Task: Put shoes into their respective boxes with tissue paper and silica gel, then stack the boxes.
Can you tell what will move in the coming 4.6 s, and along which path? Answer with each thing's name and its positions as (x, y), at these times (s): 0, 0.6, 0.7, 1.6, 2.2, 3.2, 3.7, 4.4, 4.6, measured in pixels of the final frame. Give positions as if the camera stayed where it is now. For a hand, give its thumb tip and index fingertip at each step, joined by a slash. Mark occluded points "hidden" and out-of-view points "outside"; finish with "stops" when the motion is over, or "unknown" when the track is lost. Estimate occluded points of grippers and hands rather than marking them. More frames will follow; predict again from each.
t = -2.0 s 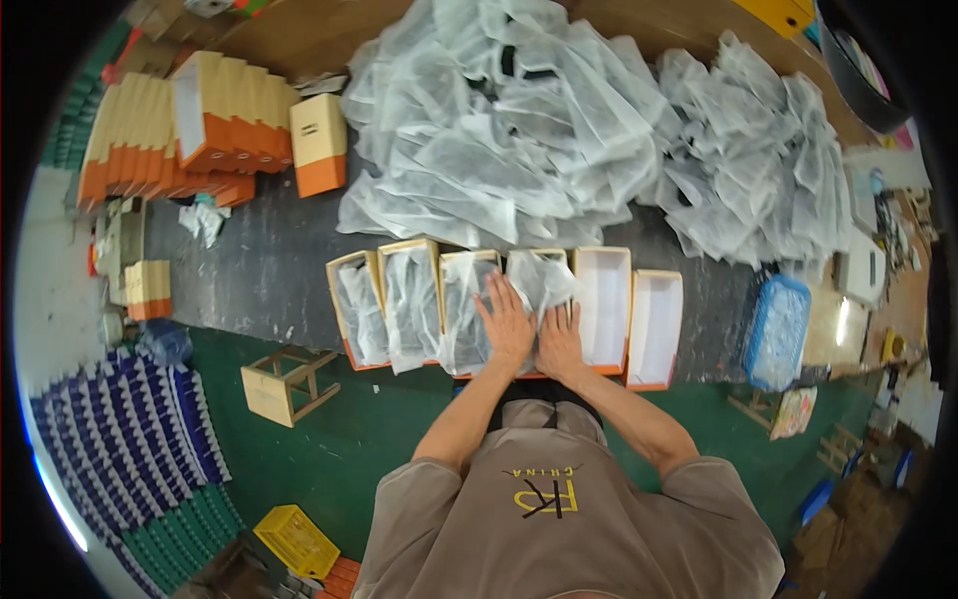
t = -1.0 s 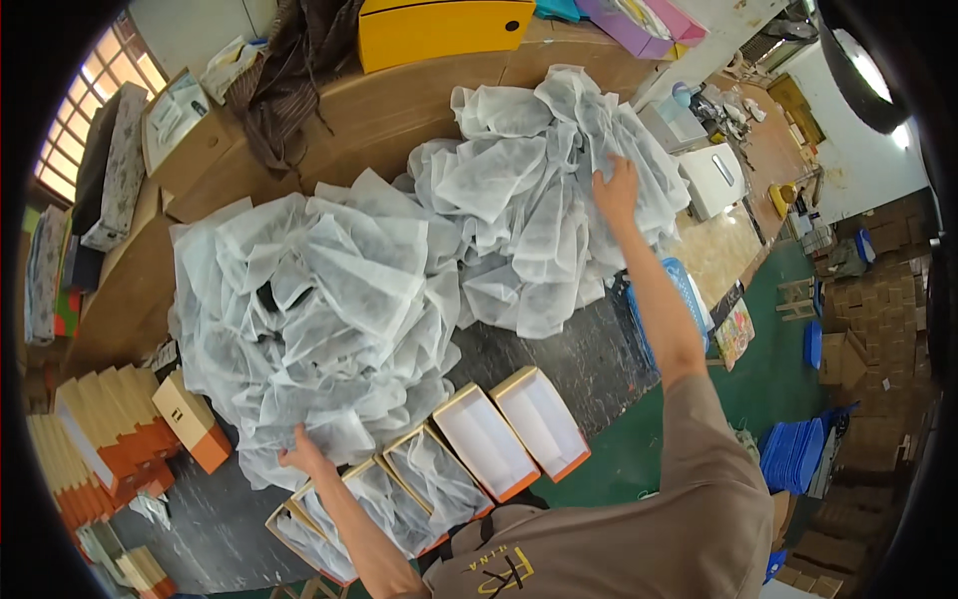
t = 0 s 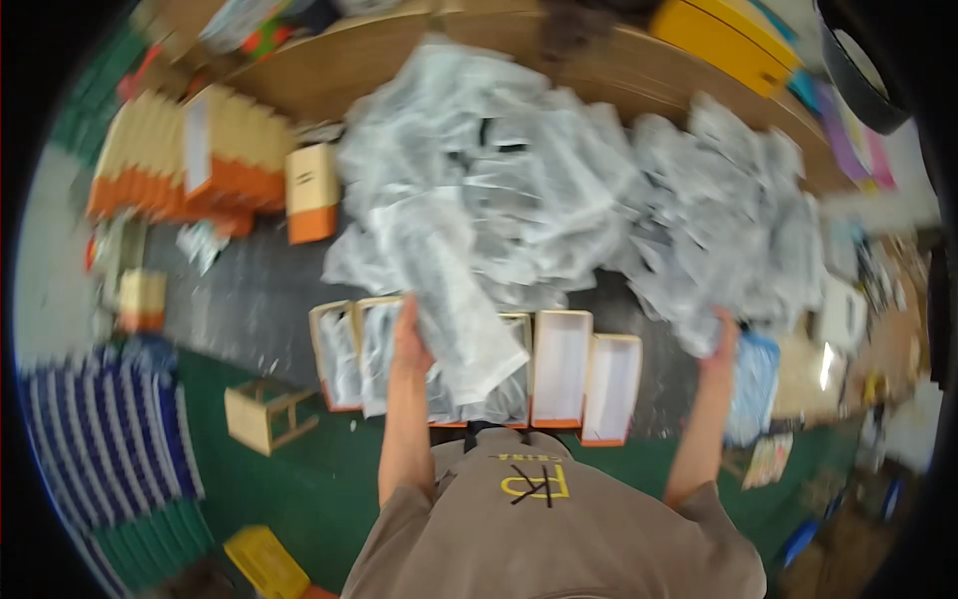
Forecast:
shoe in white bag: (449, 299) (487, 358) (524, 371) (547, 372) stops
shoe in white bag: (692, 292) (620, 377) (586, 375) (557, 373) stops
shoe in white bag: hidden hidden hidden (396, 263) (369, 282) (476, 302) (585, 371) (609, 389) (613, 382)
shoe in white bag: hidden hidden hidden (770, 231) (797, 226) (631, 323) (643, 366) (622, 387) (626, 384)
left hand: (407, 295)/(432, 282) (468, 344)/(482, 338) (527, 366)/(515, 353) (381, 272)/(377, 264) (356, 279)/(367, 278) (487, 356)/(466, 306) (597, 387)/(579, 341) (592, 451)/(609, 414) (590, 432)/(608, 407)
right hand: (713, 308)/(704, 297) (621, 385)/(605, 363) (584, 393)/(591, 368) (605, 342)/(612, 324) (770, 256)/(793, 257) (631, 357)/(632, 334) (655, 395)/(652, 373) (623, 391)/(633, 368) (623, 408)/(644, 393)

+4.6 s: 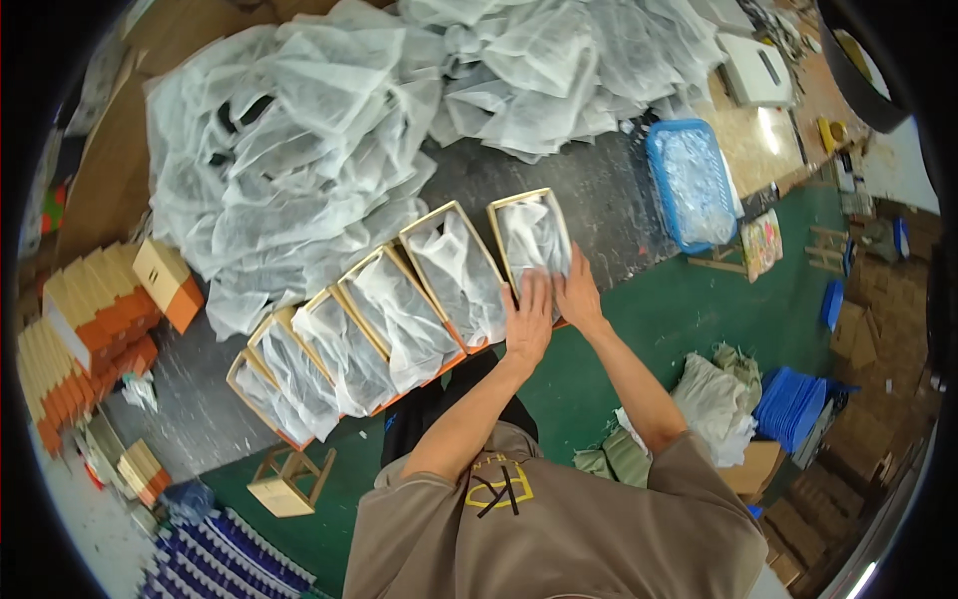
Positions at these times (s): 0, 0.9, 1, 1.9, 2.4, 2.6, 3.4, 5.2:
orange and cream shoe box: (266, 401) (273, 369) (270, 364) (264, 380) stops
orange and cream shoe box: (533, 252) (504, 268) stops
shoe in white bag: (527, 250) (497, 271) stops
shoe in white bag: (539, 244) (510, 267) stops
handful of silica gel packets: hidden hidden hidden (703, 191) (703, 216) (662, 230) (467, 337) (372, 392)
left hand: (539, 315)/(541, 279) (263, 375)/(266, 373) (258, 374)/(254, 384) (630, 210)/(628, 190) (701, 194)/(702, 196) (647, 203)/(651, 203) (475, 337)/(477, 336) (373, 386)/(384, 383)
right hand: (556, 271)/(571, 241) (534, 266)/(540, 260) (556, 255)/(556, 248) (702, 191)/(703, 182) (701, 215)/(700, 201) (660, 234)/(665, 208) (484, 319)/(485, 328) (375, 377)/(376, 370)

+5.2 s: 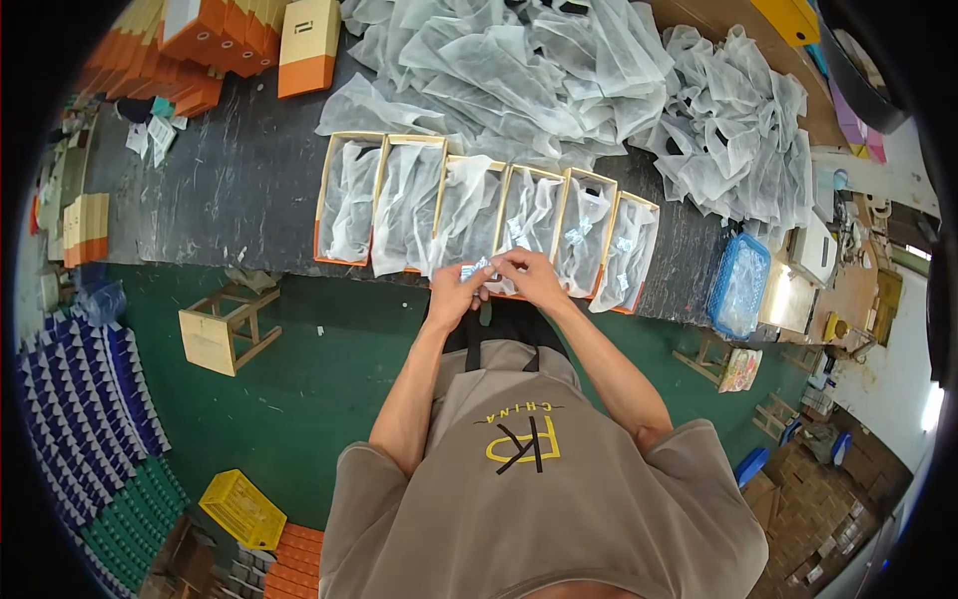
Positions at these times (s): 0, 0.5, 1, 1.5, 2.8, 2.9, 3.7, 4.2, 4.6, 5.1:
orange and cream shoe box: (349, 199) (349, 199) (349, 199) (349, 199) (349, 199) (349, 199) (362, 203) (365, 225) (263, 242) (147, 214)
orange and cream shoe box: (407, 204) (407, 204) (407, 204) (407, 204) (407, 204) (407, 204) (407, 204) (430, 230) (311, 237) (171, 216)
orange and cream shoe box: (469, 214) (469, 214) (469, 214) (469, 214) (469, 214) (469, 214) (469, 214) (483, 241) (355, 253) (195, 220)
orange and cream shoe box: (528, 217) (528, 217) (528, 217) (528, 217) (528, 217) (528, 217) (528, 217) (537, 244) (407, 252) (219, 213)
orange and cream shoe box: (584, 232) (584, 232) (584, 232) (584, 232) (584, 232) (584, 232) (584, 232) (581, 239) (455, 240) (248, 195)
orange and cream shoe box: (629, 252) (629, 252) (629, 252) (629, 252) (629, 252) (629, 252) (629, 252) (624, 257) (513, 251) (286, 197)
shoe in white bag: (578, 235) (578, 235) (578, 235) (578, 235) (578, 235) (578, 235) (578, 235) (578, 241) (450, 244) (244, 198)
shoe in white bag: (588, 235) (588, 235) (588, 235) (588, 235) (588, 235) (588, 235) (588, 235) (587, 242) (461, 242) (250, 196)
shoe in white bag: (623, 253) (623, 253) (623, 253) (623, 253) (623, 253) (623, 253) (623, 253) (618, 257) (505, 255) (279, 199)
shoe in white bag: (633, 255) (633, 255) (633, 255) (633, 255) (633, 255) (633, 255) (633, 255) (629, 259) (519, 252) (288, 197)
handful of silica gel packets: (479, 274) (436, 269) (391, 263) (357, 260) (638, 257) (720, 292) hidden hidden hidden hidden
left hand: (489, 269)/(493, 274) (449, 267)/(453, 274) (394, 252)/(406, 248) (350, 251)/(360, 231) (628, 251)/(630, 233) (657, 248)/(656, 223) (347, 180)/(342, 159) (333, 211)/(335, 191) (239, 237)/(237, 228) (148, 215)/(150, 222)
right hand: (498, 262)/(494, 258) (466, 245)/(474, 233) (417, 217)/(421, 214) (422, 224)/(422, 223) (649, 271)/(644, 269) (714, 293)/(710, 290) (448, 127)/(460, 115) (653, 269)/(652, 281) (553, 263)/(554, 266) (321, 206)/(337, 200)

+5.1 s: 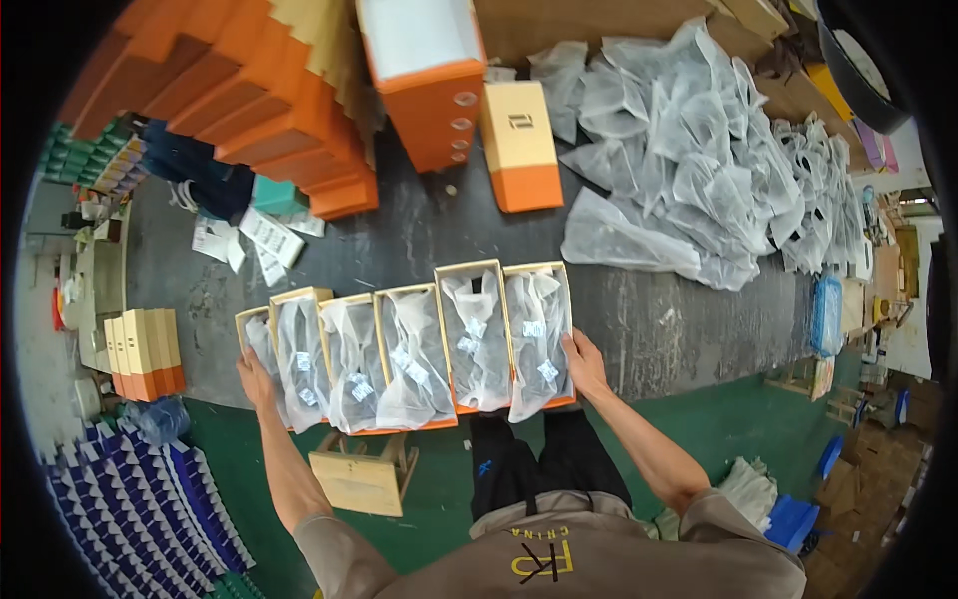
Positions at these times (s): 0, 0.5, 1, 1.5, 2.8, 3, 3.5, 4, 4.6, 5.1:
orange and cream shoe box: (353, 362) (335, 355) stops
orange and cream shoe box: (422, 45) outside (770, 259) (732, 339) (730, 332) (755, 333) (756, 320) (769, 315) stops
orange and cream shoe box: hidden (397, 78) (702, 250) (704, 332) (719, 335) (719, 342) (731, 337) stops
orange and cream shoe box: hidden hidden (397, 34) (706, 313) (691, 338) stops
orange and cream shoe box: hidden hidden (432, 135) (654, 329) (704, 328) stops
orange and cream shoe box: hidden hidden hidden (443, 64) (443, 64) (443, 64) (443, 64) (407, 69) (419, 67) (420, 52)
orange and cream shoe box: hidden hidden hidden hidden hidden hidden hidden (441, 85) (454, 90) (463, 89)
left hand: (249, 350)/(247, 356) (368, 174)/(370, 161) (376, 95)/(372, 98) (639, 348)/(639, 326) (709, 338)/(707, 313) (727, 325)/(726, 302) (637, 303)/(605, 308) (457, 103)/(414, 94) (452, 106)/(440, 98) (462, 108)/(448, 96)
right hand: (566, 340)/(566, 329) (434, 91)/(427, 62) (704, 365)/(712, 350) (698, 364)/(705, 352) (728, 356)/(725, 356) (744, 363)/(740, 362) (765, 329)/(764, 326) (782, 315)/(780, 311) (526, 183)/(504, 141) (486, 166)/(471, 143)

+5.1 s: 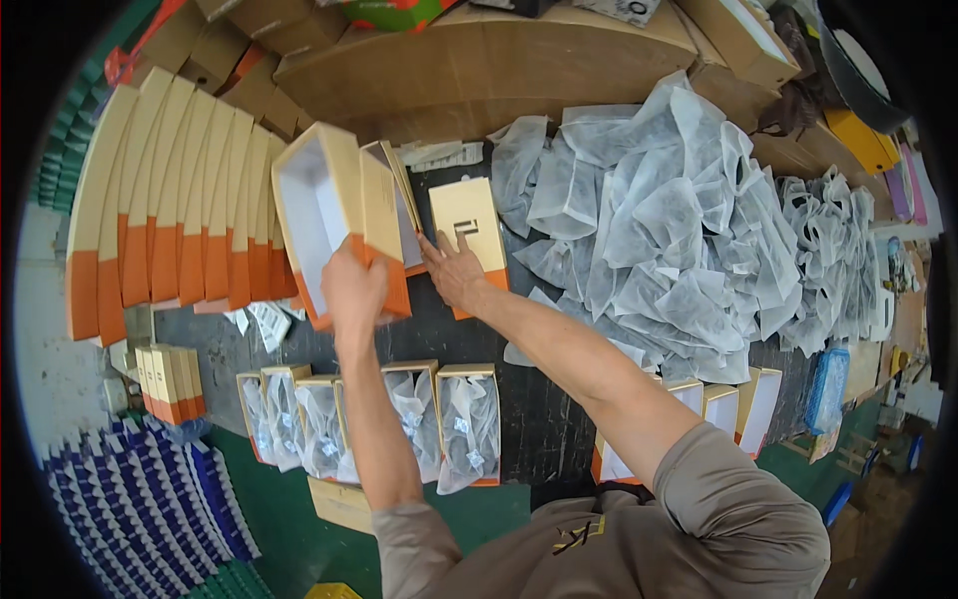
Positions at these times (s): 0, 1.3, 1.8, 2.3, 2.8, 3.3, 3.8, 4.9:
handful of silica gel packets: hidden hidden hidden hidden hidden (824, 383) (833, 402) (742, 474)
orange and cream shoe box: (617, 461) (617, 461) (617, 461) (656, 414) (663, 419) stops
orange and cream shoe box: (322, 222) (633, 437) (564, 412) (583, 410) (614, 420) (611, 431) stops
orange and cream shoe box: (382, 232) (805, 419) (792, 411) (773, 400) (786, 404) stops
left hand: (376, 258)/(368, 241) (648, 478)/(639, 462) (597, 420)/(578, 419) (605, 440)/(602, 424) (628, 443)/(606, 436) (751, 422)/(751, 404) (787, 411)/(790, 392) (746, 465)/(741, 460)
right hand: (439, 273)/(427, 248) (821, 434)/(811, 426) (782, 420)/(795, 411) (754, 435)/(759, 420) (833, 398)/(833, 394) (817, 382)/(827, 381) (831, 401)/(832, 400) (752, 469)/(746, 458)

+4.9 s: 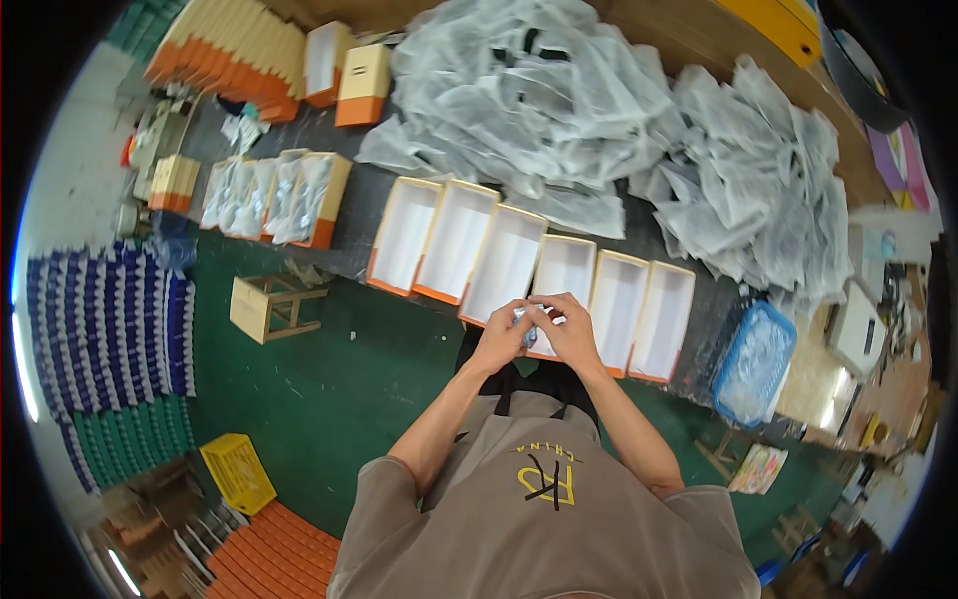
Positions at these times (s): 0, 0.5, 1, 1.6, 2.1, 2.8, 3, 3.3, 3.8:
handful of silica gel packets: (527, 323) (393, 266) (393, 255) (428, 267) (430, 271) (472, 300) (502, 308) (537, 314) (534, 322)
left hand: (534, 312)/(539, 315) (394, 257)/(405, 260) (398, 259)/(406, 257) (433, 256)/(442, 255) (438, 261)/(441, 262) (481, 286)/(491, 285) (511, 307)/(518, 298) (547, 315)/(551, 304) (545, 306)/(554, 307)
right hand: (532, 312)/(533, 300) (408, 249)/(413, 247) (397, 244)/(413, 231) (453, 256)/(458, 256) (450, 269)/(459, 264) (518, 289)/(523, 289) (518, 299)/(521, 290) (546, 312)/(550, 305) (588, 313)/(598, 308)

